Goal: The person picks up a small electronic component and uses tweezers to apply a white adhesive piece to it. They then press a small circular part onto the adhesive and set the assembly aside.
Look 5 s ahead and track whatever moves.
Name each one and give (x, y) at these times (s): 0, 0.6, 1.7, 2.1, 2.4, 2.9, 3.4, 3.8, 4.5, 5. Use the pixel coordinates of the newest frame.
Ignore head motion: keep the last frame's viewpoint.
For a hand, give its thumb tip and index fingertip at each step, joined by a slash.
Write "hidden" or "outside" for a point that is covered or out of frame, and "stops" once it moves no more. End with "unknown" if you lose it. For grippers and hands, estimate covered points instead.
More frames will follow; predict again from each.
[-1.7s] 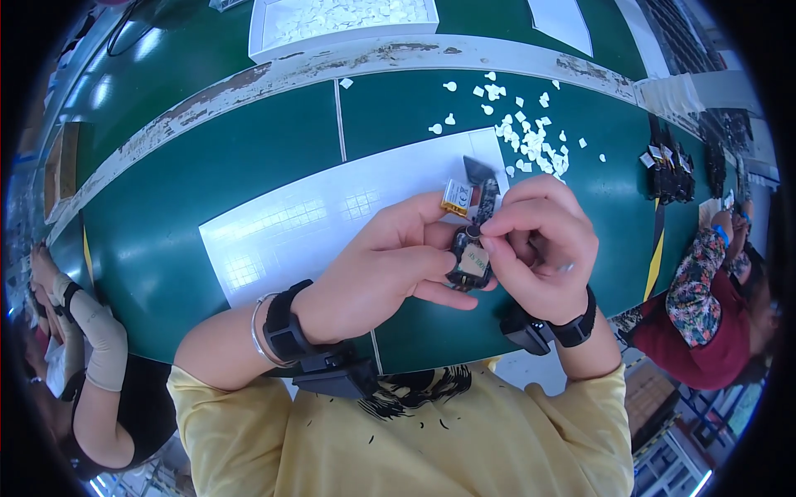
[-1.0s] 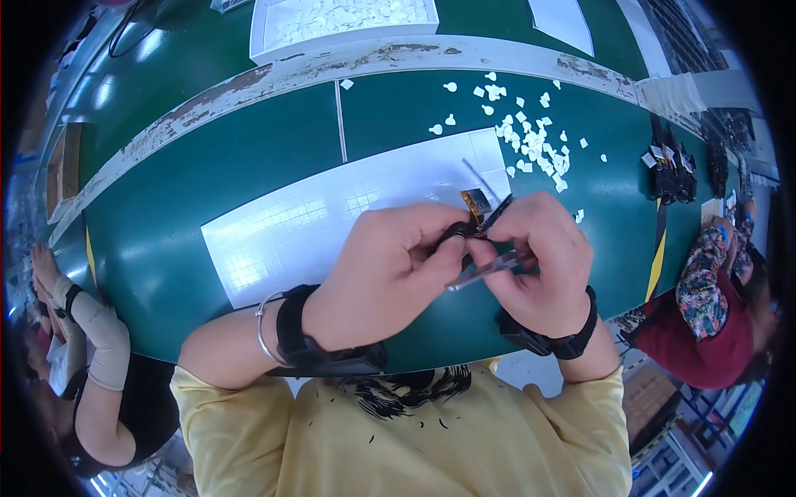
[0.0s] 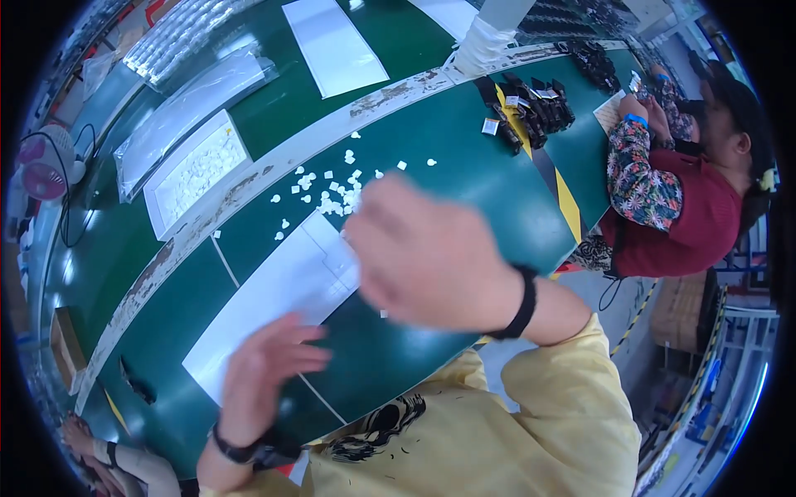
metal tweezers: (465, 152) (383, 211) (362, 282) (341, 310) (358, 320) (396, 244) (392, 338) (386, 324) (389, 326) (381, 289)
black watch assembly with battery: (418, 184) (276, 281) (307, 285) (295, 283) (294, 281) (308, 296) (304, 320) (305, 312) (308, 314) (312, 308)
left hand: (261, 355)/(296, 318) (274, 291)/(289, 267) (309, 314)/(309, 264) (298, 310)/(305, 259) (298, 311)/(302, 258) (303, 321)/(306, 263) (302, 303)/(323, 304) (315, 313)/(323, 300) stops
right hand: (381, 256)/(371, 242) (360, 220)/(355, 227) (346, 298)/(350, 281) (342, 313)/(334, 309) (340, 320)/(336, 320) (378, 239)/(365, 231) (340, 306)/(328, 309) (337, 298)/(326, 294) (343, 298)/(334, 295) (339, 308)/(326, 299)

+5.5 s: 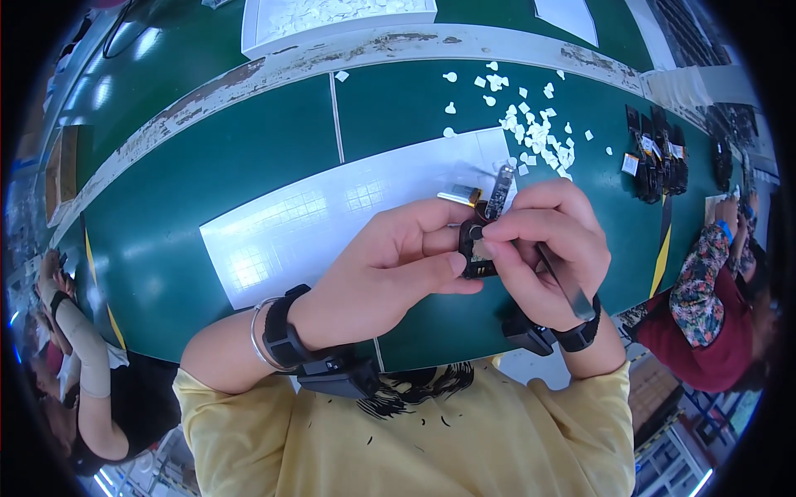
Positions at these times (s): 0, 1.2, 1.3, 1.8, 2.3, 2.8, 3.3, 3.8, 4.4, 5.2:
metal tweezers: (560, 276) (602, 253) (624, 220) (666, 154) (458, 327) (562, 173) (562, 182) (552, 251) (512, 285) (622, 252)
black watch assembly with battery: (480, 230) (398, 198) (312, 186) (116, 242) (111, 252) stops
black watch assembly with battery: hidden hidden hidden (678, 178) (568, 285) (439, 188) (430, 189) (472, 202) (469, 201) (475, 240)
left hand: (460, 260)/(487, 214) (376, 195)/(407, 195) (282, 188)/(312, 178) (110, 246)/(103, 240) (435, 223)/(459, 214) (420, 207)/(433, 199) (414, 210)/(439, 194) (452, 235)/(478, 176) (458, 230)/(481, 168) (459, 241)/(482, 184)
right hand: (498, 238)/(497, 225) (560, 236)/(577, 222) (600, 217)/(612, 208) (664, 182)/(672, 169) (489, 292)/(480, 259) (533, 163)/(530, 163) (519, 180)/(533, 173) (512, 253)/(540, 243) (483, 260)/(496, 261) (563, 217)/(545, 187)

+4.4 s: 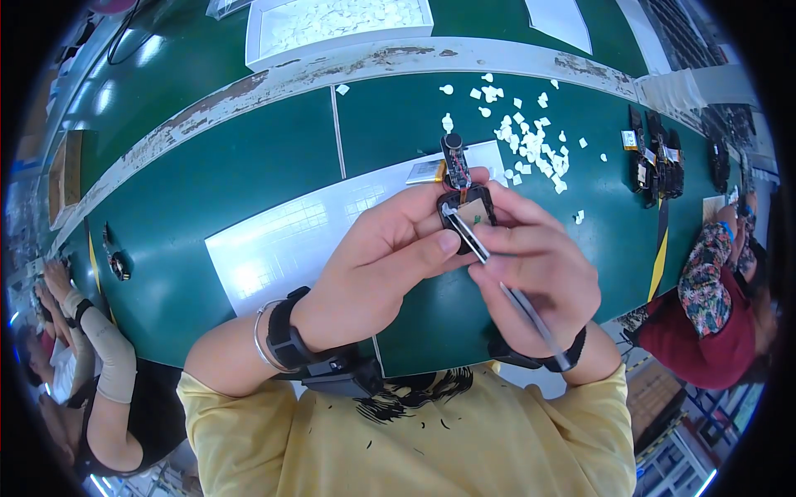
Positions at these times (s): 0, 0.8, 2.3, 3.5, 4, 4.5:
metal tweezers: (510, 288) (616, 251) (556, 244) (578, 237) (643, 166) (647, 162)
black watch assembly with battery: (464, 204) (471, 240) (445, 245) (464, 238) (124, 244) (104, 267)
left hand: (455, 235)/(477, 175) (456, 246)/(479, 191) (458, 243)/(467, 231) (423, 232)/(451, 232) (123, 252)/(119, 242) (428, 280)/(449, 244)
right hand: (481, 265)/(493, 265) (557, 220)/(538, 191) (490, 247)/(486, 230) (530, 244)/(545, 215) (639, 183)/(650, 174) (635, 177)/(651, 176)

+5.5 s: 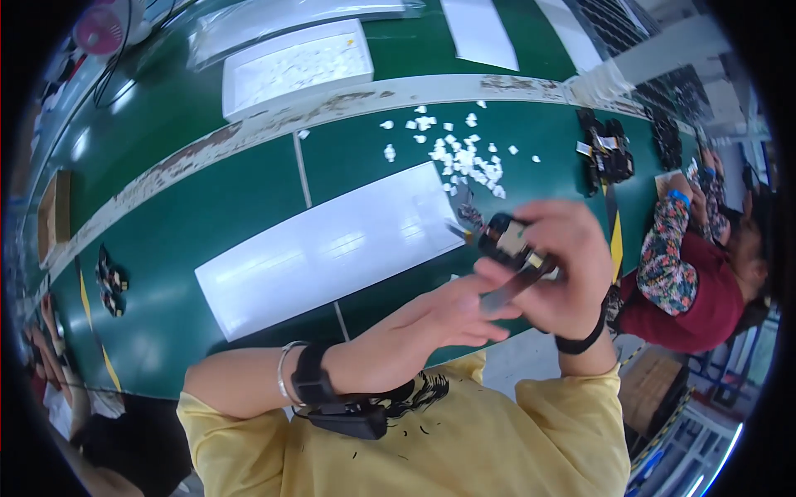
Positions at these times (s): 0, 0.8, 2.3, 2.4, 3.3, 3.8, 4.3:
metal tweezers: (512, 288) (491, 172) (484, 233) (481, 241) (478, 242) (477, 256) (472, 264)
black watch assembly with battery: (500, 236) (369, 205) (415, 221) (413, 220) (416, 223) (413, 228) (410, 219)
left hand: (470, 298)/(500, 290) (371, 216)/(387, 193) (408, 248)/(423, 197) (404, 246)/(421, 196) (397, 240)/(423, 197) (395, 240)/(423, 205) (389, 231)/(421, 196)
right hand: (490, 265)/(531, 234) (475, 165)/(468, 168) (457, 244)/(464, 228) (455, 247)/(461, 231) (460, 250)/(471, 241) (454, 254)/(462, 248) (446, 258)/(450, 247)

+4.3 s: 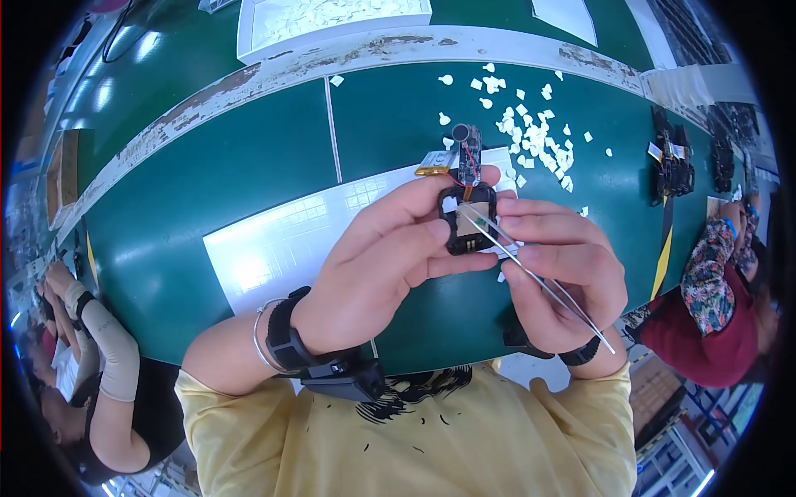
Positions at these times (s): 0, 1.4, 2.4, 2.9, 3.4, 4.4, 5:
metal tweezers: (540, 280) (600, 232) (542, 249) (538, 298) (529, 289) (522, 293) hidden
black watch assembly with battery: (468, 204) (479, 203) (444, 233) (454, 242) (453, 244) (481, 225) (353, 199)
left hand: (442, 221)/(486, 178) (450, 229)/(482, 168) (454, 220)/(466, 226) (476, 248)/(484, 236) (475, 249)/(479, 237) (464, 262)/(492, 216) (296, 209)/(332, 213)
right hand: (507, 263)/(519, 256) (577, 230)/(584, 229) (485, 247)/(486, 238) (495, 240)/(502, 230) (504, 235)/(515, 233) (481, 234)/(497, 229) (625, 204)/(637, 201)

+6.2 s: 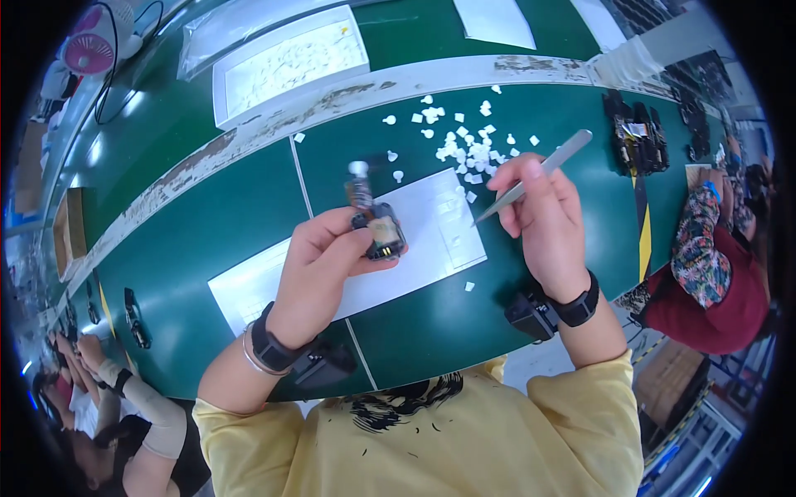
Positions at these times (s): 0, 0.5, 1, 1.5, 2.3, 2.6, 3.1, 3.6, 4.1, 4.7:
metal tweezers: (535, 176) (511, 194) (498, 253) (494, 255) (476, 290) (581, 229) (529, 301) (501, 301) (512, 216) (460, 291)
black watch assembly with battery: (377, 221) (394, 231) (447, 225) (443, 228) (444, 224) (451, 233) (433, 266) (431, 253) (430, 251) (457, 242)
left hand: (369, 228)/(391, 221) (384, 234)/(400, 221) (405, 265)/(424, 205) (409, 269)/(423, 209) (406, 264)/(423, 201) (408, 271)/(428, 211) (418, 261)/(438, 263) (415, 264)/(428, 256) (418, 262)/(427, 252) (416, 279)/(438, 232)
right hand: (523, 170)/(496, 188) (477, 195)/(485, 189) (473, 264)/(494, 243) (464, 263)/(477, 247) (455, 280)/(467, 280) (537, 224)/(531, 210) (452, 260)/(437, 250) (443, 259)/(441, 249) (469, 235)/(465, 220) (456, 258)/(440, 249)

